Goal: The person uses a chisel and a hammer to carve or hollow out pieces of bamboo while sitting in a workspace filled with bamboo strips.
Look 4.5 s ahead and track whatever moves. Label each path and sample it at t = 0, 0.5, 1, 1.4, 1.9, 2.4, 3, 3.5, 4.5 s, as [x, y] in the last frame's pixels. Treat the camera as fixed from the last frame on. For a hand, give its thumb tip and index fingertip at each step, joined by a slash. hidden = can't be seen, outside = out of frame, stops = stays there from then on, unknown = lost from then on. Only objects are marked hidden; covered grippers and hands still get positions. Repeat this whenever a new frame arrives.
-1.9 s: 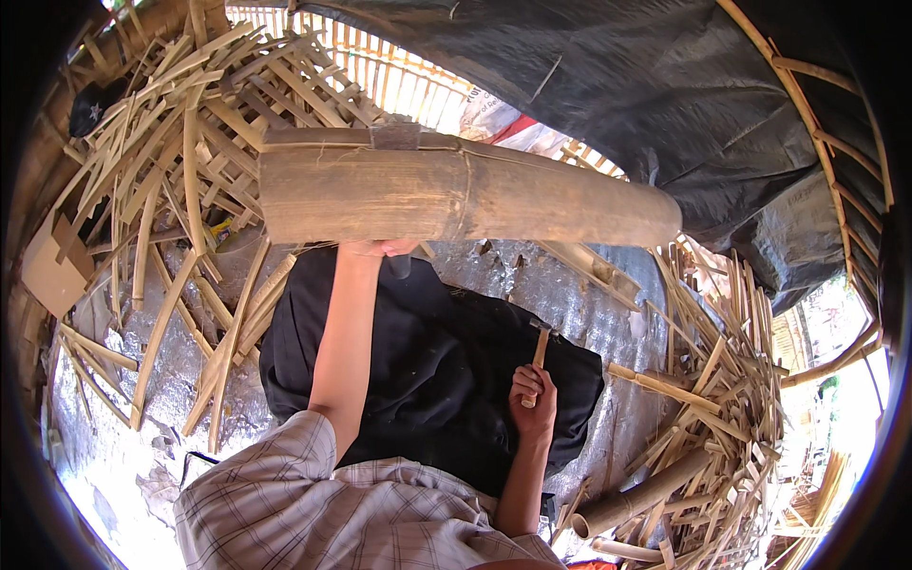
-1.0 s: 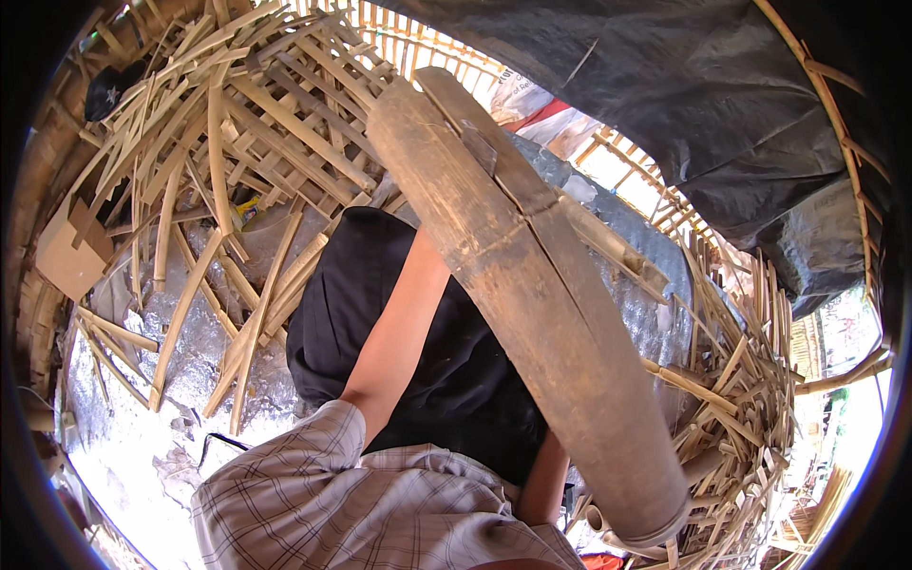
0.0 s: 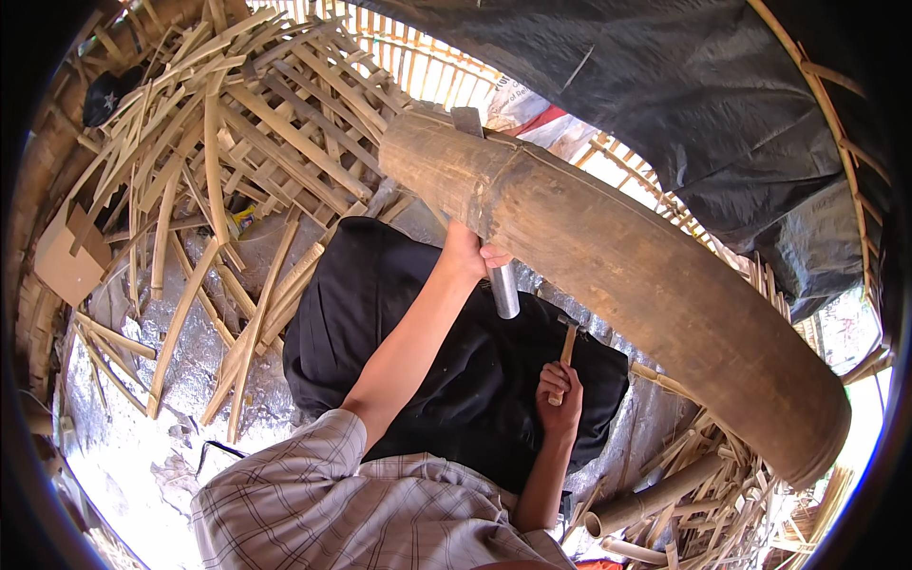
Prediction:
large split bamboo half-section: [598, 264] [578, 221] [527, 166] [526, 163] [576, 174] [607, 181] [631, 231] [605, 176] [537, 126]
steel-handled chisel blade: [500, 278] [495, 251] [529, 206] [524, 193] [524, 236] [574, 188] [618, 262] [574, 221] [550, 166]
wooden-handled hammer: [564, 356] [564, 355] [564, 355] [565, 353] [562, 356] [561, 356] [561, 358] [560, 355] [642, 195]
left hand: [465, 178]/[501, 193] [504, 184]/[510, 189] [550, 202]/[545, 209] [529, 204]/[520, 207] [553, 225]/[562, 202] [604, 171]/[591, 187] [606, 270]/[611, 279] [556, 223]/[580, 239] [569, 187]/[566, 202]
right hand: [567, 363]/[567, 373] [567, 362]/[570, 374] [563, 361]/[564, 370] [562, 361]/[563, 373] [558, 359]/[562, 373] [556, 361]/[560, 375] [554, 361]/[557, 375] [558, 361]/[560, 374] [633, 257]/[629, 283]

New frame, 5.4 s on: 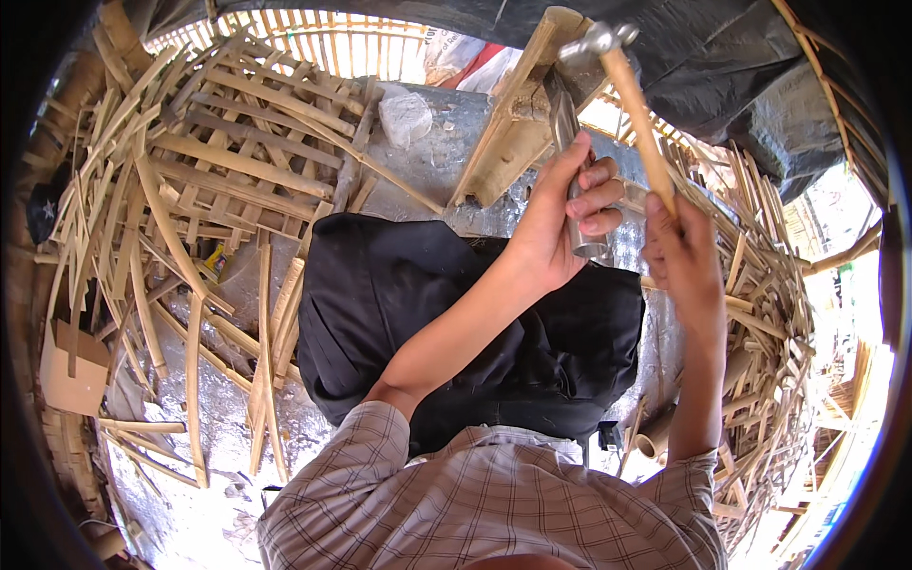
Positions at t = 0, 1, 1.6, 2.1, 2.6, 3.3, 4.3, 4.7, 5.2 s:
large split bamboo half-section: [520, 117] [556, 109] [538, 109] [538, 104] [536, 111] [542, 105] [540, 98] [542, 102] [564, 106]
steel-handled chisel blade: [566, 131] [581, 146] [567, 140] [565, 134] [565, 139] [565, 134] [552, 135] [552, 142] [572, 144]
wooden-handled hammer: [641, 125] [683, 104] [640, 98] [715, 82] [607, 137] [646, 79] [651, 83] [666, 75] [723, 103]
left hand: [581, 134]/[586, 171] [596, 159]/[601, 179] [587, 162]/[589, 179] [581, 155]/[582, 174] [582, 157]/[582, 176] [576, 153]/[580, 170] [564, 148]/[567, 166] [566, 153]/[570, 172] [579, 159]/[580, 176]
right hand: [653, 197]/[651, 227] [665, 180]/[668, 189] [670, 180]/[676, 189] [674, 168]/[673, 177] [642, 194]/[651, 203] [655, 171]/[657, 183] [659, 166]/[659, 185] [665, 163]/[667, 185] [664, 174]/[667, 194]

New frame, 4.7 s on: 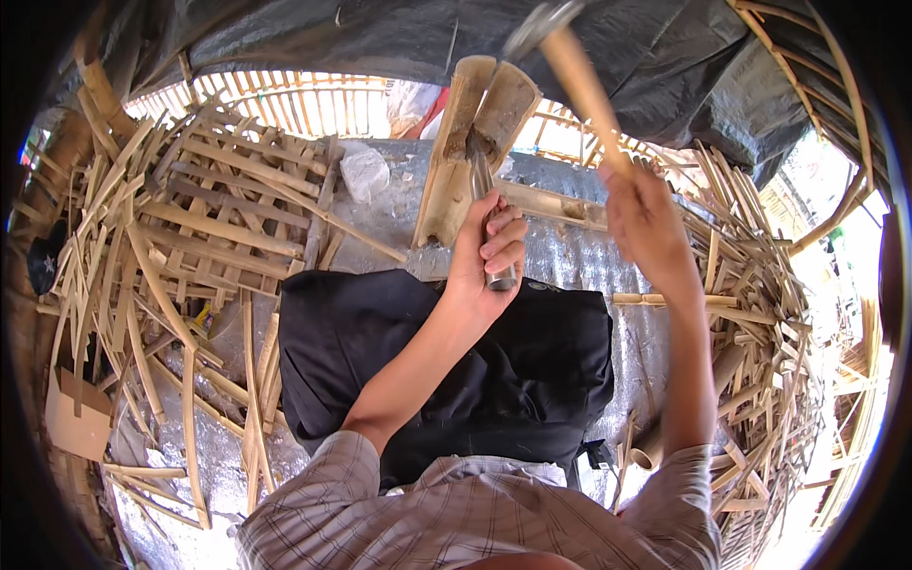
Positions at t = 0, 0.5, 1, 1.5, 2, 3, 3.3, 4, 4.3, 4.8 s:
large split bamboo half-section: [467, 145] [489, 145] [486, 149] [474, 141] [475, 134] [466, 117] [481, 119] [478, 124] [456, 117] [444, 111]
steel-handled chisel blade: [482, 181] [502, 180] [501, 183] [489, 178] [484, 175] [473, 170] [482, 181] [478, 175] [461, 170] [435, 165]
wooden-handled hammer: [587, 93] [650, 105] [540, 175] [540, 147] [610, 88] [516, 149] [500, 170] [565, 96] [515, 109] [502, 202]
left hand: [496, 189]/[502, 206] [510, 192]/[514, 208] [514, 195]/[512, 212] [507, 197]/[498, 216] [502, 189]/[494, 209] [486, 188]/[478, 207] [491, 188]/[482, 205] [490, 187]/[478, 203] [475, 185]/[463, 203] [432, 170]/[436, 178]
right hand: [598, 180]/[607, 201] [600, 190]/[608, 209] [559, 215]/[574, 219] [570, 201]/[581, 214] [585, 169]/[587, 189] [549, 185]/[558, 201] [532, 198]/[540, 204] [542, 162]/[550, 179] [534, 167]/[542, 190] [513, 239]/[520, 255]

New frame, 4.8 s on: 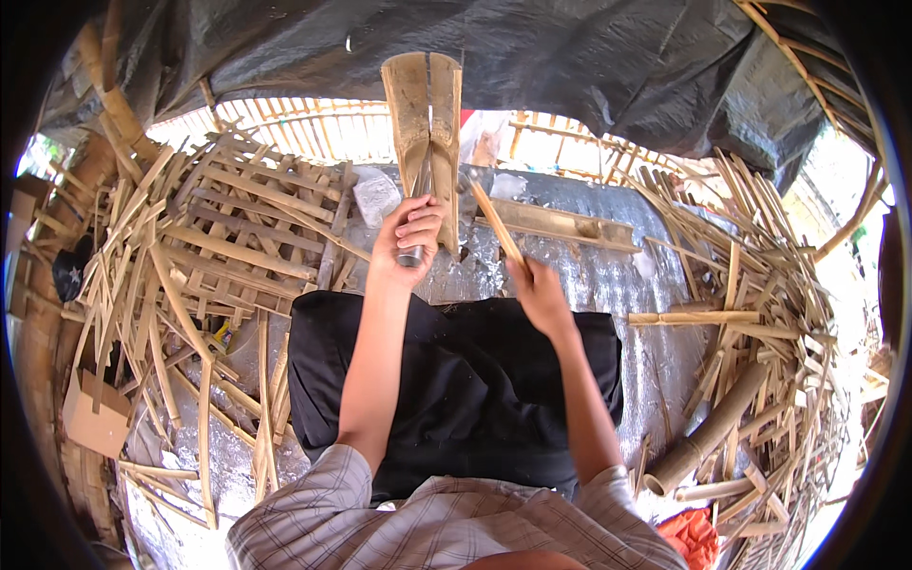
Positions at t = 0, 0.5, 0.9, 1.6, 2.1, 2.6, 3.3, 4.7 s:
large split bamboo half-section: [426, 138] [396, 158] [362, 180] [381, 179] [404, 177] [410, 173] [424, 174] [419, 176]
steel-handled chisel blade: [420, 192] [367, 180] [322, 188] [336, 189] [347, 178] [340, 181] [368, 188] [365, 195]
wooden-handled hammer: [496, 225] [510, 268] [502, 266] [530, 269] [524, 265] [537, 272] [509, 294] [523, 130]
left hand: [418, 198]/[422, 206] [362, 213]/[351, 209] [318, 225]/[309, 208] [324, 221]/[317, 214] [309, 207]/[316, 197] [296, 177]/[292, 172] [324, 170]/[335, 186] [327, 180]/[332, 196]
right hand: [508, 263]/[518, 278] [503, 294]/[507, 304] [492, 293]/[491, 294] [504, 301]/[495, 283] [505, 292]/[496, 288] [514, 295]/[511, 293] [501, 310]/[506, 326] [523, 192]/[525, 219]

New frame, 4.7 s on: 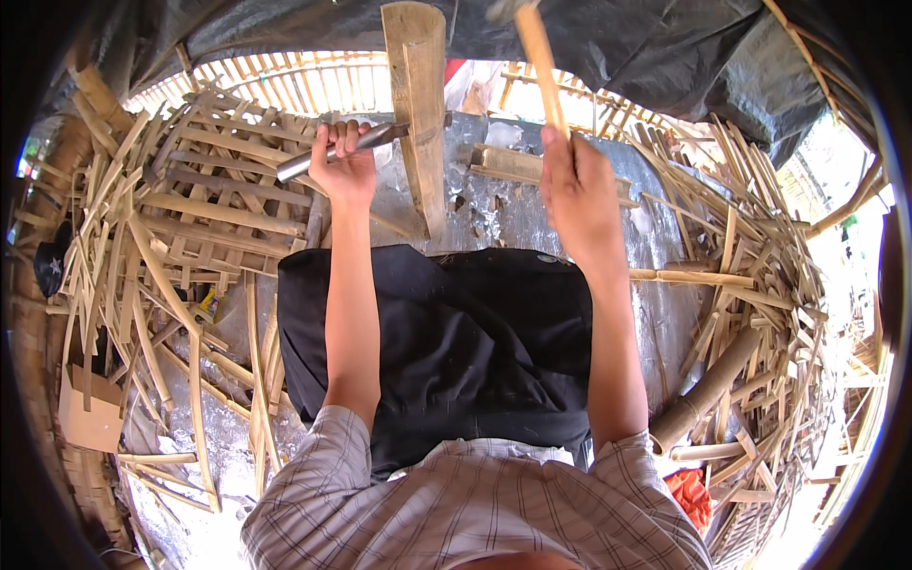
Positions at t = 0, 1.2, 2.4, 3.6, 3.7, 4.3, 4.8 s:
large split bamboo half-section: [422, 121] [428, 122] [454, 107] [371, 121] [366, 134] [379, 130] [368, 132]
steel-handled chisel blade: [363, 141] [359, 149] [389, 138] [383, 106] [365, 107] [367, 113] [348, 124]
wooden-handled hammer: [543, 74] [480, 171] [498, 272] stops
left hand: [322, 127]/[328, 144] [328, 127]/[334, 145] [424, 131]/[406, 112] [394, 113]/[379, 93] [375, 110]/[363, 96] [383, 114]/[370, 98] [375, 134]/[354, 107]
right hand: [541, 138]/[541, 166] [489, 218]/[497, 238] [487, 285]/[499, 293] stops

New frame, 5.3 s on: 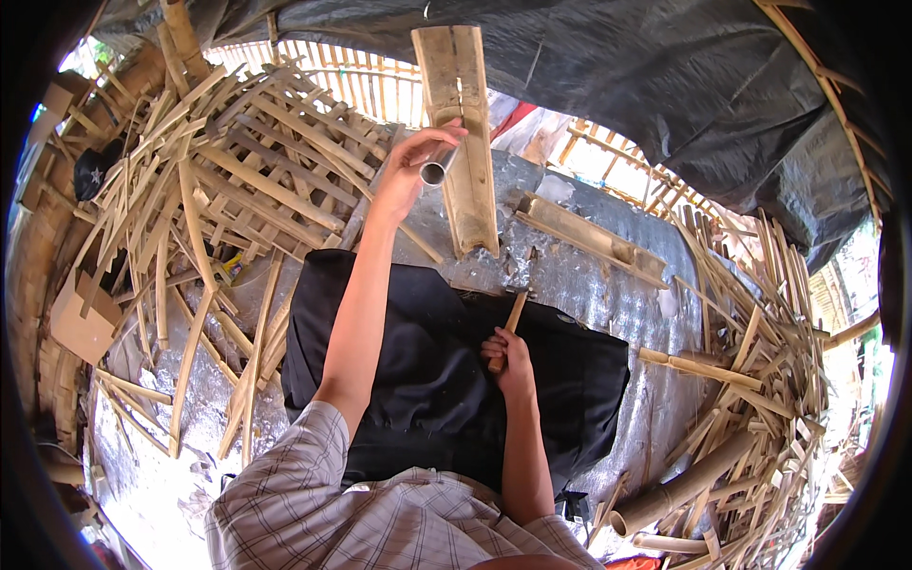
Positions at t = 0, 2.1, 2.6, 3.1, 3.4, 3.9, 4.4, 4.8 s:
large split bamboo half-section: [462, 135] [608, 311] [597, 250] [561, 193] [478, 151] [474, 201] [515, 317] [553, 325]
steel-handled chisel blade: [440, 160] [566, 313] [510, 255] [470, 228] [426, 208] [420, 267] [448, 307] [481, 311]
wooden-handled hammer: [512, 322] hidden [510, 323] [515, 324] [513, 323] [511, 320] [484, 351] [509, 338]
left hand: [444, 173]/[456, 144] [536, 341]/[550, 322] [473, 279]/[487, 244] [428, 252]/[446, 225] [395, 240]/[396, 221] [403, 305]/[406, 294] [430, 326]/[417, 312] [455, 330]/[444, 309]
right hand: [497, 328]/[506, 339] [490, 318]/[481, 325] [492, 327]/[502, 339] [504, 330]/[515, 341] [501, 327]/[513, 338] [497, 319]/[508, 333] [495, 326]/[492, 324] [508, 311]/[516, 324]

